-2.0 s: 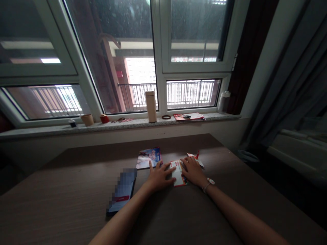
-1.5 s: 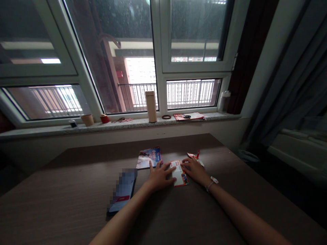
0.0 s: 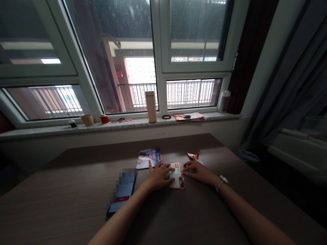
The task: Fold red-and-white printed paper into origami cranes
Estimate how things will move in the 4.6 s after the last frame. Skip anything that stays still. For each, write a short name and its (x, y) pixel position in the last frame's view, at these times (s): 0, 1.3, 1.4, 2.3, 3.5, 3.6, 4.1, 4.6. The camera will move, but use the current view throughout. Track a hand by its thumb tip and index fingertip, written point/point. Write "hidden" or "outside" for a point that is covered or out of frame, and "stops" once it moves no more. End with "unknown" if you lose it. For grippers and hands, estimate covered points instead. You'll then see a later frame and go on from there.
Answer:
right hand: (186, 174)/(183, 171) (182, 170)/(180, 163) (182, 169)/(180, 162) (183, 181)/(180, 166) (186, 191)/(180, 166) (187, 192)/(181, 167) (186, 181)/(182, 174) (183, 175)/(180, 171)

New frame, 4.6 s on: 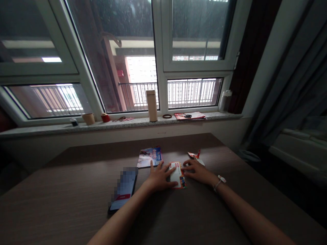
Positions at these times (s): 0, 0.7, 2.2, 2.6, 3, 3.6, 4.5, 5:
right hand: (184, 174)/(181, 170) (182, 169)/(179, 164) (183, 168)/(180, 164) (182, 169)/(180, 164) (183, 175)/(180, 165) (187, 188)/(181, 166) (186, 176)/(182, 170) (183, 169)/(180, 163)

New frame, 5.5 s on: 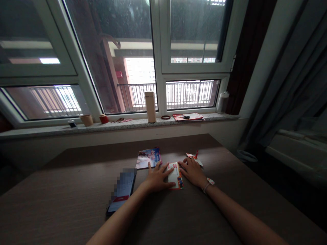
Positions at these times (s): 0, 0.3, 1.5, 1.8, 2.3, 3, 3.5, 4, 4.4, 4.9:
red-and-white printed paper sheet: (174, 176) (174, 176) (174, 168) stops
right hand: (180, 169)/(178, 163) (181, 170)/(176, 165) (183, 173)/(181, 175) (182, 171)/(181, 172) (180, 169)/(181, 168) (178, 171)/(177, 170) stops

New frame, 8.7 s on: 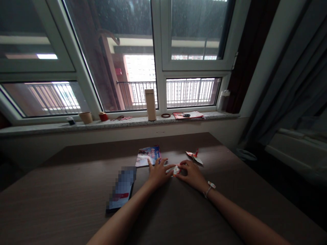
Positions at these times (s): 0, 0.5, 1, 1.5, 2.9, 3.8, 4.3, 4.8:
right hand: (178, 175)/(177, 167) (180, 171)/(177, 170) (181, 170)/(177, 169) (180, 175)/(177, 174) (186, 165)/(183, 165) (181, 165)/(183, 166) (179, 170)/(183, 167) (176, 175)/(183, 167)

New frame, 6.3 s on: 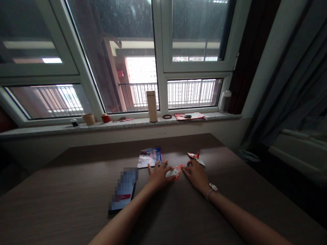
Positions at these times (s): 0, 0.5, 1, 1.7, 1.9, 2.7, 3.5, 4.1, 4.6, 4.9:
left hand: (176, 177)/(173, 171) (176, 177)/(173, 171) (176, 178)/(174, 171) (176, 178)/(174, 171) (176, 178)/(174, 171) (177, 178)/(175, 171) (175, 176)/(175, 169) (177, 178)/(176, 166) (175, 173)/(176, 169) (172, 169)/(174, 167)
right hand: (184, 169)/(182, 168) (185, 167)/(182, 165) (186, 167)/(183, 164) (186, 167)/(183, 164) (186, 166)/(184, 164) (183, 168)/(185, 167) (181, 176)/(185, 166) (183, 172)/(180, 169) (184, 171)/(181, 168) (185, 168)/(182, 168)

